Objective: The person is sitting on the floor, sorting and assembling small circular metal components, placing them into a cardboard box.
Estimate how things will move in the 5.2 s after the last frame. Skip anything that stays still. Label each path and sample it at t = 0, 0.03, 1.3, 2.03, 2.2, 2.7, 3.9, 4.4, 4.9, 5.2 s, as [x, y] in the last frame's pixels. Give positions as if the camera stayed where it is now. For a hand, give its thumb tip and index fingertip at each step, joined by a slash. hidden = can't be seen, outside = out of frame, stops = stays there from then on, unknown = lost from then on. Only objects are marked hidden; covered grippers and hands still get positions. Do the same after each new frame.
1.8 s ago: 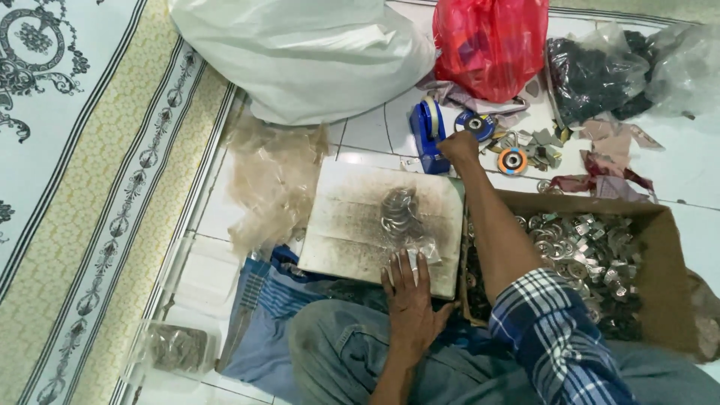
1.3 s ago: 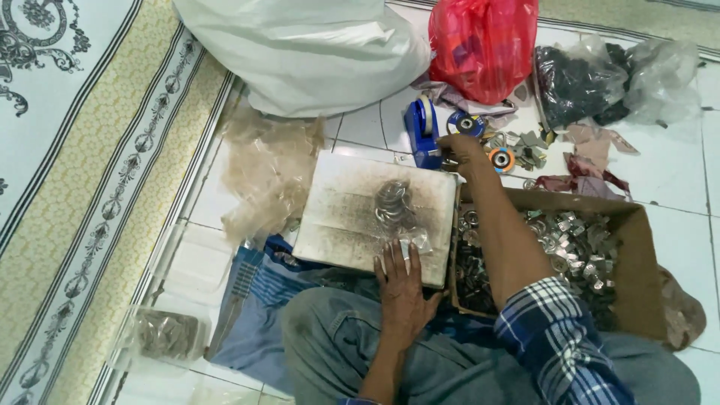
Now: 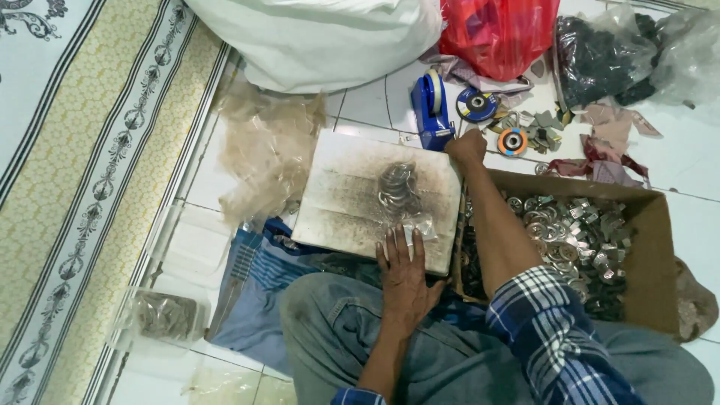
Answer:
clear plastic bag of metal discs: [399, 195] [400, 195] [399, 191] [397, 189] [396, 188] [400, 190] [374, 224] [377, 222] [366, 223] [386, 205]
left hand: [446, 282]/[417, 229] [446, 282]/[417, 229] [434, 273]/[419, 236] [439, 279]/[420, 235] [440, 279]/[420, 234] [434, 261]/[417, 224] [325, 208]/[328, 208] [348, 206]/[346, 201] [334, 209]/[324, 187] [377, 204]/[363, 180]
right hand: [450, 148]/[461, 144] [450, 148]/[461, 144] [421, 212]/[422, 221] [408, 213]/[420, 217] [406, 202]/[420, 214] [459, 184]/[430, 209] [435, 198]/[425, 204] [408, 225]/[409, 221] [394, 202]/[397, 198] [416, 215]/[418, 204]

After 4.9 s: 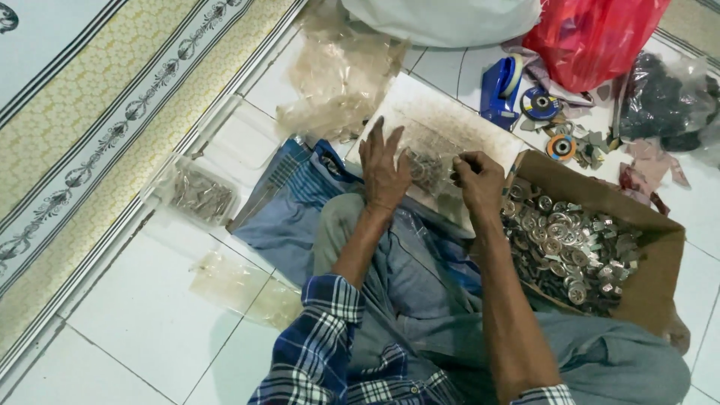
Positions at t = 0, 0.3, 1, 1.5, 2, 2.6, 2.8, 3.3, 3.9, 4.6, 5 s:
clear plastic bag of metal discs: [425, 170] [444, 163] [438, 158] [425, 148] [429, 155] [434, 173] [424, 171] [425, 182] [261, 152] [220, 149] [218, 160]
left hand: [402, 147]/[402, 123] [435, 160]/[431, 134] [441, 182]/[413, 140] [454, 196]/[440, 146] [409, 180]/[398, 157] [422, 190]/[419, 177] [397, 167]/[381, 144] [393, 165]/[392, 163] [235, 142]/[232, 143] [251, 182]/[250, 183] [259, 187]/[252, 182]
right hand: [457, 159]/[458, 158] [472, 178]/[473, 171] [476, 178]/[471, 177] [477, 177]/[470, 172] [473, 183]/[467, 179] [450, 210]/[451, 203] [453, 203]/[440, 213] [449, 198]/[456, 196] [291, 164]/[298, 161] [280, 200]/[285, 192] [275, 198]/[284, 187]

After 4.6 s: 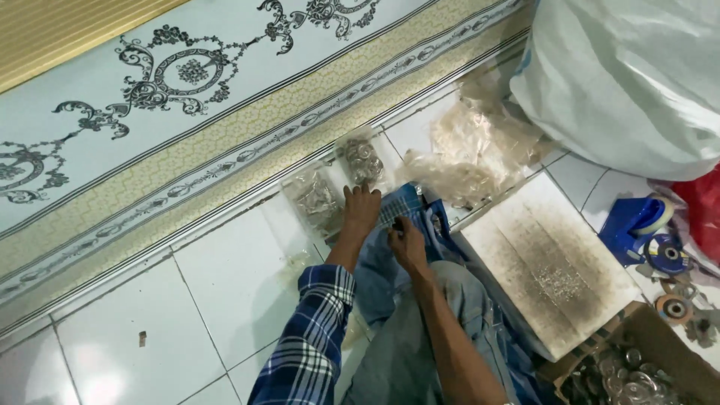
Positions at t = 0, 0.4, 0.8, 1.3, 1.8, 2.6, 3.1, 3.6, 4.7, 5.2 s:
clear plastic bag of metal discs: [361, 161] [354, 170] [360, 174] [376, 181] stops
left hand: [371, 198]/[370, 199] [375, 205]/[371, 198] [383, 213]/[379, 194] [440, 296]/[438, 284] [663, 398]/[682, 375] [640, 378]/[619, 383] [616, 365]/[615, 366] [605, 368]/[617, 360] outside/[657, 390] [667, 389]/[652, 373]
right hand: [394, 227]/[397, 219] [392, 224]/[399, 215] [412, 231]/[420, 214] [488, 340]/[492, 309] [624, 401]/[627, 383] [635, 384]/[631, 380] [679, 397]/[679, 385] outside/[680, 396] outside outside

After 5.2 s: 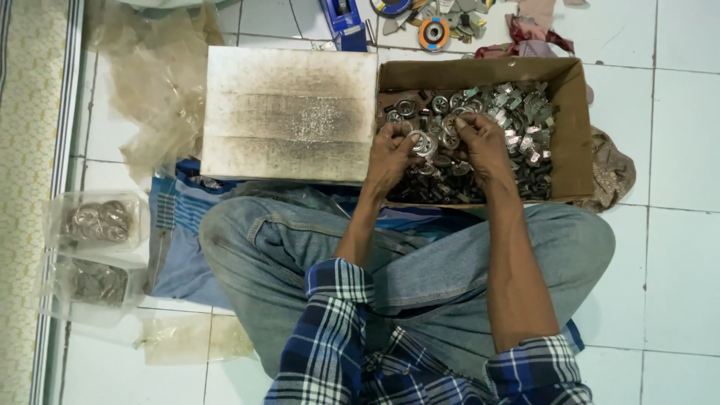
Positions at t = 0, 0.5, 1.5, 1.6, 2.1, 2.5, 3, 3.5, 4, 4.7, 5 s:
bunch of round metal discs: [423, 144] [426, 142] [308, 126] [308, 126] [308, 126] [308, 126] [308, 126] [308, 126] [308, 126] [312, 97] [308, 90]
bunch of round metal discs: hidden hidden hidden hidden hidden [424, 138] [432, 140] [429, 137] [334, 158] [308, 118] [303, 106]
left hand: [415, 136]/[408, 132] [433, 141]/[419, 127] [296, 122]/[277, 99] [331, 121]/[324, 102] [408, 172]/[413, 160] [416, 155]/[404, 136] [420, 151]/[413, 143] [418, 145]/[414, 150] [331, 163]/[331, 159] [308, 118]/[296, 90] [308, 108]/[280, 83]
right hand: [459, 118]/[456, 118] [440, 131]/[439, 129] [428, 160]/[442, 163] [428, 170]/[430, 163] [435, 163]/[439, 163] [432, 148]/[437, 156] [447, 136]/[448, 132] [444, 134]/[444, 137] [401, 150]/[401, 141] [319, 130]/[311, 99] [318, 125]/[315, 87]

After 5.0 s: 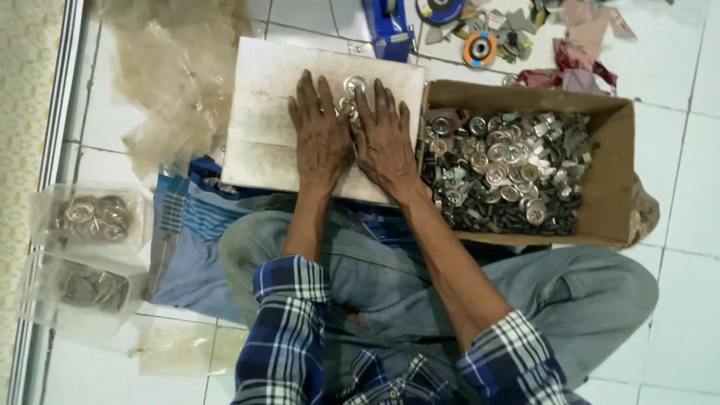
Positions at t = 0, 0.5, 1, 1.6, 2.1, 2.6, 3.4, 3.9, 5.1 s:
bunch of round metal discs: [347, 110] [343, 118] [326, 111] stops
bunch of round metal discs: hidden hidden hidden hidden hidden [451, 162] [446, 160] [449, 155] [344, 109]
left hand: [349, 111]/[321, 81] [362, 108]/[328, 82] [427, 149]/[432, 130] [433, 189]/[438, 170] [437, 179]/[441, 167] [462, 176]/[454, 168] [456, 173]/[447, 158] [447, 161]/[446, 149] [329, 106]/[319, 89]
right hand: [357, 131]/[361, 89] [461, 172]/[462, 173] [451, 183]/[444, 177] [463, 184]/[465, 169] [488, 175]/[488, 164] [464, 168]/[468, 160] [466, 168]/[475, 160] [474, 160]/[480, 154] [343, 113]/[353, 98]

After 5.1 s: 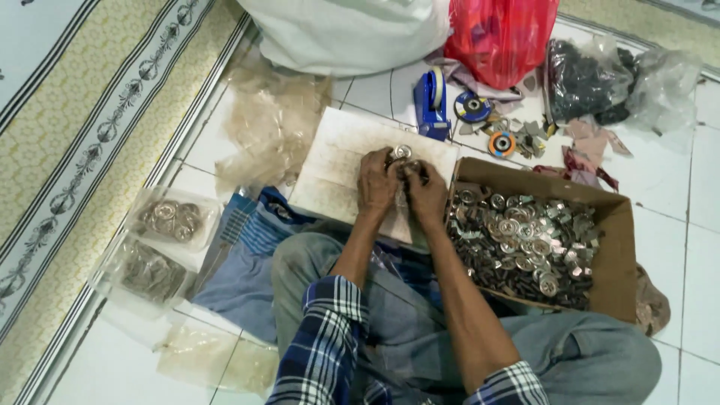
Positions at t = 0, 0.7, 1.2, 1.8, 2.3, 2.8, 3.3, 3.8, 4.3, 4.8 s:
bunch of round metal discs: [403, 170] [400, 160] [404, 155] stops
bunch of round metal discs: hidden hidden hidden hidden [497, 215] [504, 214] [503, 212] [488, 217] [404, 182] [411, 173]
left hand: [397, 163]/[391, 149] [394, 156]/[383, 137] [472, 210]/[487, 201] [470, 236]/[474, 227] [501, 219]/[493, 207] [497, 207]/[489, 203] [488, 206]/[486, 200] [484, 218]/[475, 208] [399, 175]/[395, 167] [407, 178]/[402, 179]
right hand: [407, 171]/[416, 161] [412, 172]/[421, 151] [509, 229]/[511, 206] [500, 221]/[508, 208] [494, 211]/[493, 213] [509, 211]/[509, 219] [513, 210]/[514, 215] [502, 215]/[496, 215] [414, 181]/[419, 165] [418, 185]/[413, 174]

